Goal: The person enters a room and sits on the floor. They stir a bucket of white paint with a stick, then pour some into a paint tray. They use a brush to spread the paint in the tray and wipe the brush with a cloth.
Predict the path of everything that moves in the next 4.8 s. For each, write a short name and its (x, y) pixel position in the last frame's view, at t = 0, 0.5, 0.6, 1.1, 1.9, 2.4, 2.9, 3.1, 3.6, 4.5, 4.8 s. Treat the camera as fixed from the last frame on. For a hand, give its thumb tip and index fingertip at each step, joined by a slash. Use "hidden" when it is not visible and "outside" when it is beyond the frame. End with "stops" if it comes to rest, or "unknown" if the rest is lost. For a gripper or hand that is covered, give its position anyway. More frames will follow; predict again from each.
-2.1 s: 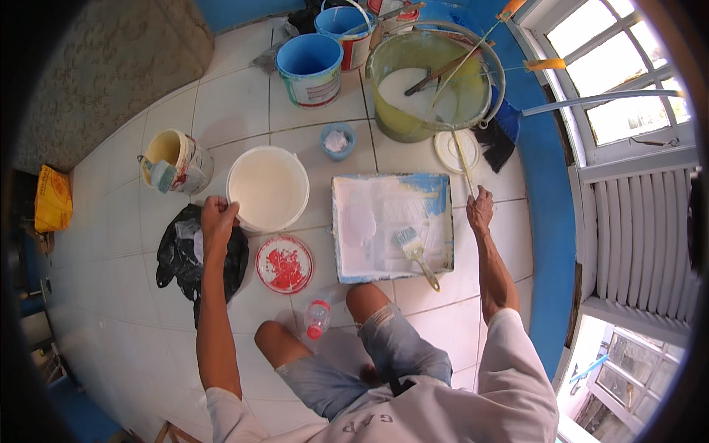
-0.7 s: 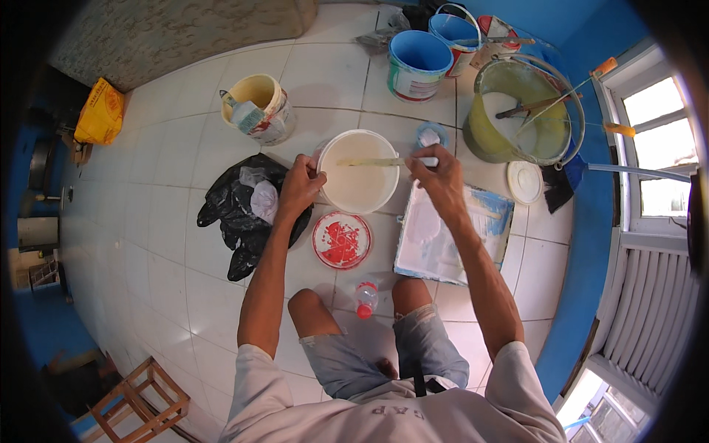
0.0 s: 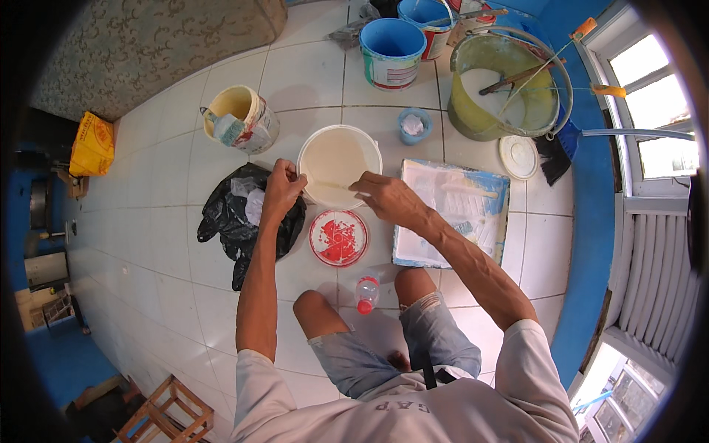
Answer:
white paint bucket with red label: (339, 166) (348, 166) (349, 165) (353, 162) (357, 159) stops
long flat stirring stick: (338, 187) (363, 166) (364, 157) (366, 167) (369, 156) (369, 171) (368, 152) (370, 169) (370, 150) (369, 164) (369, 167)
left hand: (306, 176)/(295, 173) (315, 175)/(303, 171) (319, 173)/(306, 170) (324, 171)/(311, 168) (329, 166)/(316, 163) stops
right hand: (361, 196)/(354, 186) (373, 178)/(367, 170) (377, 174)/(373, 167) (376, 174)/(374, 169) (380, 164)/(377, 157) (381, 168)/(377, 163) (381, 158)/(378, 153) (379, 165)/(376, 158) (381, 157)/(379, 152) (385, 163)/(382, 160) (382, 163)/(379, 159)

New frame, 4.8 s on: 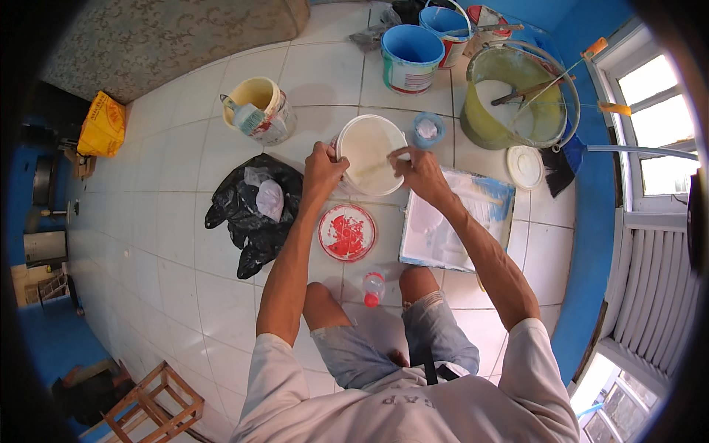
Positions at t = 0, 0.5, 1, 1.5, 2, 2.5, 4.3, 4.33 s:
white paint bucket with red label: (371, 155) (376, 156) (372, 156) (371, 156) (373, 154) (372, 154) (365, 177) (365, 178)
long flat stirring stick: (384, 165) (401, 157) (387, 155) (394, 168) (430, 154) (437, 166) (479, 219) (479, 219)
left hand: (345, 160)/(333, 157) (347, 160)/(335, 156) (347, 159)/(334, 156) (345, 160)/(332, 157) (346, 160)/(334, 156) (344, 158)/(332, 155) (365, 188)/(353, 161) (367, 190)/(356, 163)
right hand: (397, 162)/(394, 158) (402, 161)/(398, 156) (397, 157)/(396, 153) (411, 162)/(408, 156) (454, 151)/(448, 147) (459, 168)/(454, 161) (392, 206)/(374, 202) (392, 208)/(374, 203)

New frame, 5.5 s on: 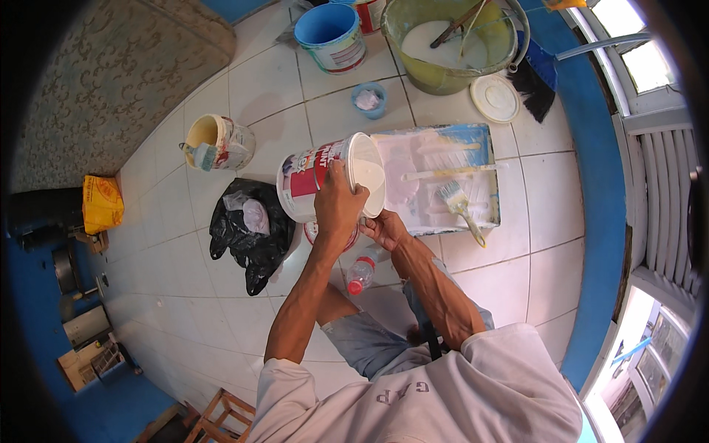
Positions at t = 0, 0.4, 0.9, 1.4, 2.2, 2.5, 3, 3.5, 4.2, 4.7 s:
left hand: (360, 187)/(341, 164) (367, 189)/(351, 166) (370, 189)/(356, 166) (373, 191)/(357, 165) (376, 191)/(360, 166) (376, 191)/(361, 165) (369, 188)/(356, 163) (309, 180)/(297, 157) (296, 183)/(287, 163) (290, 192)/(284, 175)
right hand: (373, 205)/(362, 204) (375, 208)/(364, 207) (376, 209)/(363, 207) (377, 209)/(365, 207) (379, 208)/(368, 207) (379, 209)/(369, 206) (381, 207)/(369, 205) (359, 213)/(358, 195) (358, 216)/(367, 187) (469, 219)/(473, 210)

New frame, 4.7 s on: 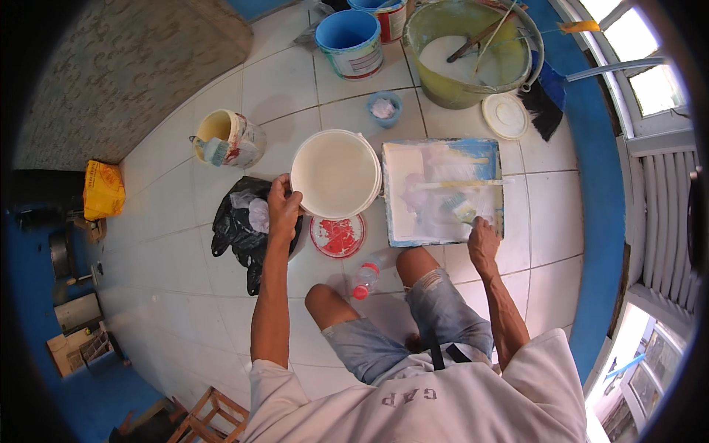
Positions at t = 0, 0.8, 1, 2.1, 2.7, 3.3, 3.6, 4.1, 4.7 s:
white paint bucket with red label: (336, 174) (328, 165) (317, 159) (308, 119) stops
paint brush with pale handle: (468, 215) (426, 195) (453, 197) (468, 220) (475, 223) (475, 237) stops
red and white bucket lid: (338, 233) (338, 233) (338, 233) (332, 225) (324, 187) stops
blue paint-stained tray: (443, 192) (443, 192) (443, 192) (443, 192) (443, 192) (443, 192) (446, 190) (443, 194) (467, 216)
left hand: (300, 195)/(294, 178) (296, 190)/(289, 177) (292, 184)/(283, 177) (324, 248)/(328, 251) (330, 289)/(321, 279) (344, 308)/(341, 298) (334, 327)/(326, 317) (327, 335)/(319, 327) (367, 327)/(357, 316)
right hand: (472, 232)/(476, 223) (448, 203)/(442, 193) (472, 214)/(470, 203) (481, 240)/(482, 226) (488, 243)/(486, 228) (505, 215)/(510, 209) (498, 217)/(500, 211) (493, 218)/(494, 211) (490, 259)/(488, 258)

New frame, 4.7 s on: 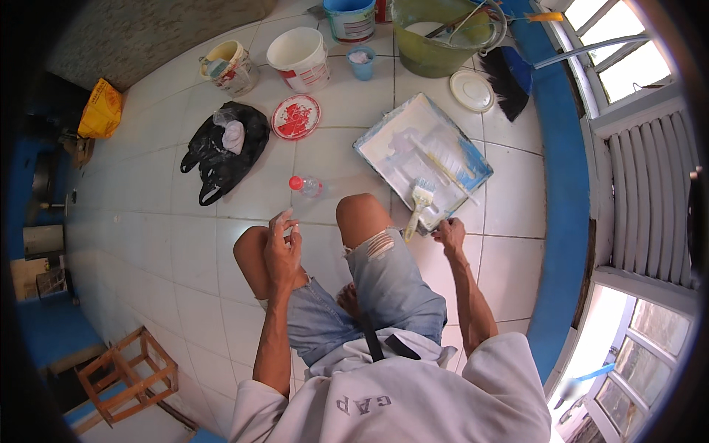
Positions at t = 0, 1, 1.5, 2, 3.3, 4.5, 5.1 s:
long flat stirring stick: (445, 173) (446, 159) (412, 178) (427, 164) (420, 174) (421, 168) (426, 163)
left hand: (295, 230)/(289, 212) (260, 224)/(249, 207) (280, 200)/(277, 176) (317, 210)/(329, 178) (273, 221)/(274, 198) (271, 218)/(271, 196) (269, 225)/(268, 203)
right hand: (442, 221)/(441, 224) (460, 194)/(457, 178) (433, 201)/(428, 187) (442, 195)/(439, 180) (439, 200)/(434, 186) (438, 192)/(433, 177) (443, 187)/(439, 173)

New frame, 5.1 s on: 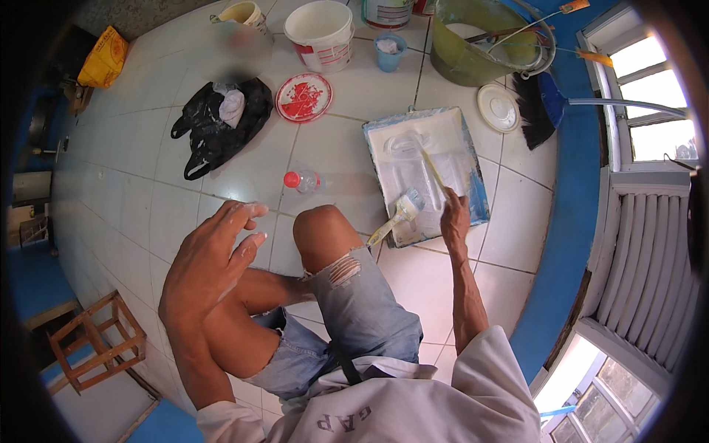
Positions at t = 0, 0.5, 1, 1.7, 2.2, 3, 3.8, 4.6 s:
long flat stirring stick: (434, 174) (439, 176) (428, 190) (428, 186) (463, 173) (437, 177) (431, 187) (430, 181)
left hand: (256, 240)/(258, 213) (263, 239)/(263, 211) (264, 236)/(264, 208) (280, 234)/(280, 206) (274, 234)/(274, 205) stops
right hand: (448, 204)/(447, 189) (453, 211)/(453, 195) (444, 224)/(443, 209) (444, 224)/(443, 208) (472, 210)/(473, 193) (448, 215)/(447, 200) stops

